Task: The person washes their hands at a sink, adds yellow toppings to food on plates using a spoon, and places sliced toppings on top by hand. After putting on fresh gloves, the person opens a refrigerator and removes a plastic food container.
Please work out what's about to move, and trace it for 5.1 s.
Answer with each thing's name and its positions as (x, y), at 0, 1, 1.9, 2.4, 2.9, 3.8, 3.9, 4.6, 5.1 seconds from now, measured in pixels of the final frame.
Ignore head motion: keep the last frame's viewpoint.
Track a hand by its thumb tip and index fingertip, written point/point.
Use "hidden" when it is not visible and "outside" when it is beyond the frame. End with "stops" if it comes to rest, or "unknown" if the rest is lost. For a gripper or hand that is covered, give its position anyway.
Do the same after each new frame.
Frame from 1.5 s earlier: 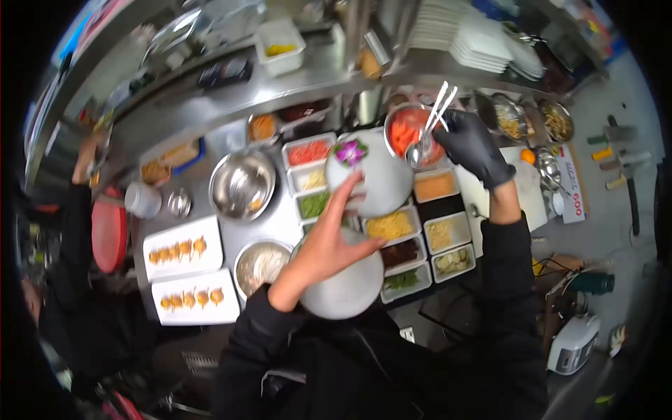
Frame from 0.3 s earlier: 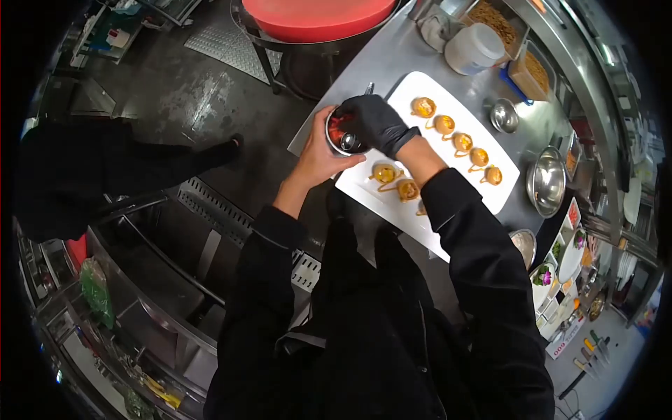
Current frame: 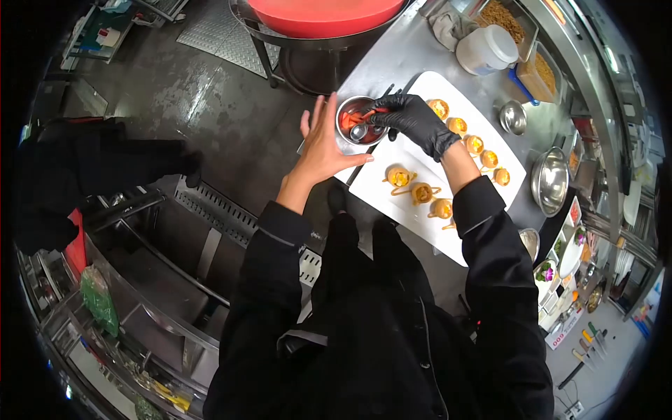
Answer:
red topping slice: hidden hidden hidden (467, 162) (465, 124) (459, 122) stops
red topping slice: hidden hidden hidden hidden hidden (494, 174) (489, 174) (478, 192) (480, 142)
left hand: (366, 148)/(338, 97) (437, 108)/(440, 103) (470, 144)/(478, 135) (474, 164)/(474, 160) (471, 119)/(474, 119) (495, 152)/(501, 150) (503, 173)/(509, 169) (491, 190)/(497, 188) (488, 143)/(489, 142)
right hand: (372, 118)/(368, 114) (453, 190)/(450, 183) (485, 171)/(479, 155) (482, 169)/(478, 163) (498, 164)/(492, 156) (509, 177)/(502, 159) (504, 181)/(499, 159) (491, 190)/(485, 185) (500, 196)/(492, 186)

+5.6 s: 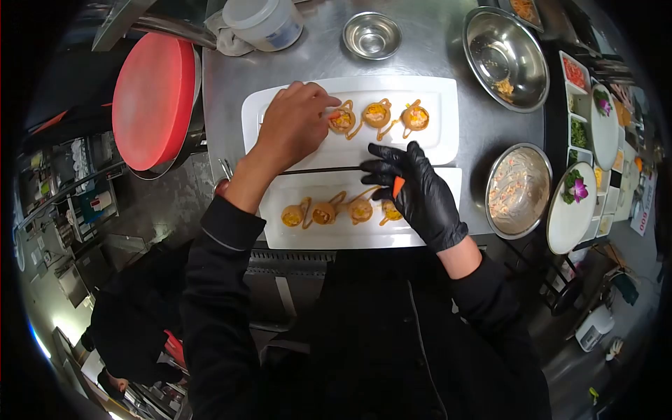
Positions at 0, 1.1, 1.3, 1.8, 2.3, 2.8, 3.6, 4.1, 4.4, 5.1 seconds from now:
red topping slice: (398, 187) (373, 114) stops
red topping slice: hidden hidden hidden hidden hidden (222, 195) (418, 115) stops
left hand: (328, 118)/(334, 108) (368, 115)/(370, 111) (368, 114)/(372, 111) (333, 103)/(349, 91) (216, 213)/(209, 206) (210, 203)/(201, 195) (417, 116)/(417, 114) (410, 110)/(411, 109) (381, 135)/(395, 109) (239, 217)/(194, 205)
right hand: (405, 147)/(369, 152) (414, 175)/(395, 163) (413, 176)/(395, 163) (392, 162)/(383, 142) (237, 196)/(223, 189) (228, 202)/(221, 190) (446, 191)/(448, 164) (449, 193)/(452, 169) (429, 178)/(424, 154) (230, 201)/(231, 196)

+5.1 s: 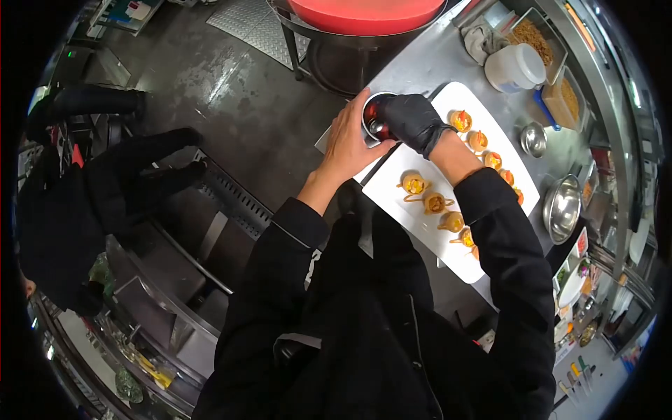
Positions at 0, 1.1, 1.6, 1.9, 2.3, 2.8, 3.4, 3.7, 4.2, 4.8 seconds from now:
small steel bowl of red slices: (379, 117) (393, 112) (396, 113) (396, 113) (396, 113) (396, 113) (396, 113) (396, 113) (385, 112) (391, 112)
red topping slice: hidden hidden (406, 232) (412, 184) stops
red topping slice: hidden hidden hidden (413, 238) (428, 232) (434, 222) (435, 204) stops
left hand: (390, 145)/(365, 89) (394, 136)/(378, 89) (405, 231)/(414, 227) (412, 192)/(417, 188) (412, 186)/(416, 181) (438, 230)/(443, 227) (436, 209)/(439, 207) (418, 200)/(428, 176) (394, 143)/(375, 84) (423, 150)/(425, 123)
right hand: (387, 124)/(388, 121) (419, 114)/(411, 109) (417, 228)/(409, 221) (426, 244)/(418, 235) (446, 238)/(439, 228) (452, 225)/(443, 220) (469, 228)/(464, 213) (455, 162)/(451, 147) (393, 122)/(391, 115) (441, 141)/(428, 133)

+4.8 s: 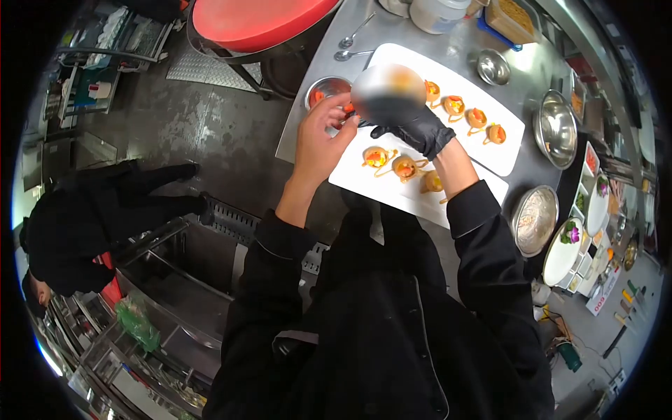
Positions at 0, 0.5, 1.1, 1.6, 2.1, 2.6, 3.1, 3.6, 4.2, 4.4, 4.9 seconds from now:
red topping slice: hidden (454, 180) (437, 192) (437, 202) (436, 186) stops
red topping slice: hidden hidden hidden (426, 205) (440, 204) (454, 203) (463, 200) (470, 197) (468, 193) stops
left hand: (357, 123)/(348, 97) (394, 175)/(395, 169) (431, 199)/(431, 195) (434, 206)/(440, 200) (438, 192)/(437, 186) (450, 207)/(458, 184) (452, 244)/(455, 226) (464, 199)/(468, 197) (463, 200)/(473, 194) (406, 146)/(410, 134) (325, 99)/(326, 90)
right hand: (370, 107)/(357, 104) (468, 183)/(458, 174) (453, 195)/(444, 190) (453, 199)/(444, 193) (458, 195)/(456, 189) (462, 221)/(467, 206) (463, 249)/(463, 235) (480, 204)/(483, 193) (471, 198)/(485, 172) (471, 199)/(486, 171) (457, 195)/(474, 164)

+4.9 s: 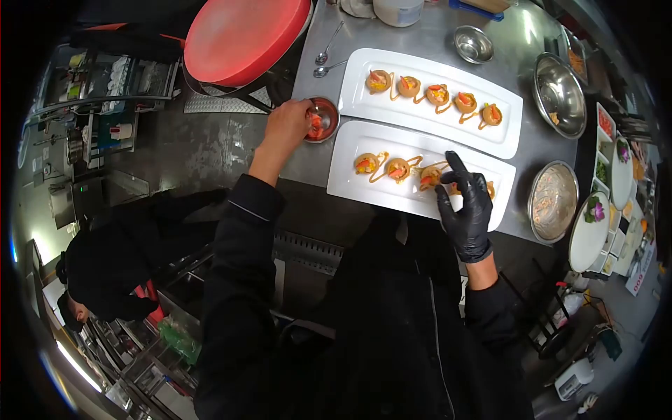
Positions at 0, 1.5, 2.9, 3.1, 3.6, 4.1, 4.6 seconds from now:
left hand: (309, 117)/(309, 108) (305, 142)/(295, 117) (310, 142)/(293, 117) (310, 142)/(293, 117) (296, 132)/(280, 119) (394, 215)/(391, 208) (485, 264)/(489, 254)
right hand: (444, 189)/(450, 154) (303, 140)/(293, 127) (310, 123)/(311, 117) (309, 126)/(310, 122) (302, 115)/(298, 109) (405, 207)/(407, 188) (491, 260)/(501, 237)

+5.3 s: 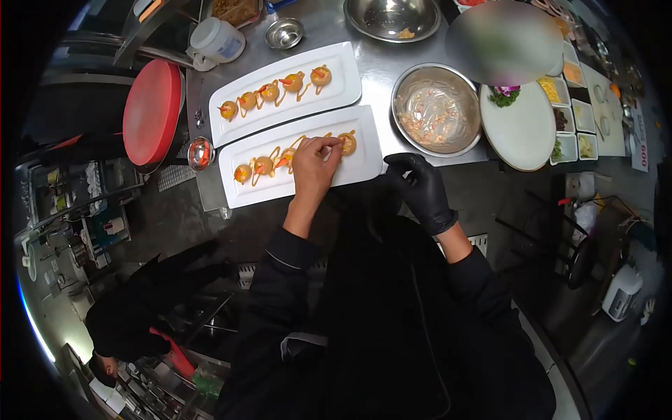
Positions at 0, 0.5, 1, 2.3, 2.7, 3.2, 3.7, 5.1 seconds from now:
black disposable glove: hidden hidden hidden hidden hidden (536, 364) outside outside
left hand: (336, 146)/(334, 142) (322, 142)/(321, 132) (328, 142)/(326, 141) unknown

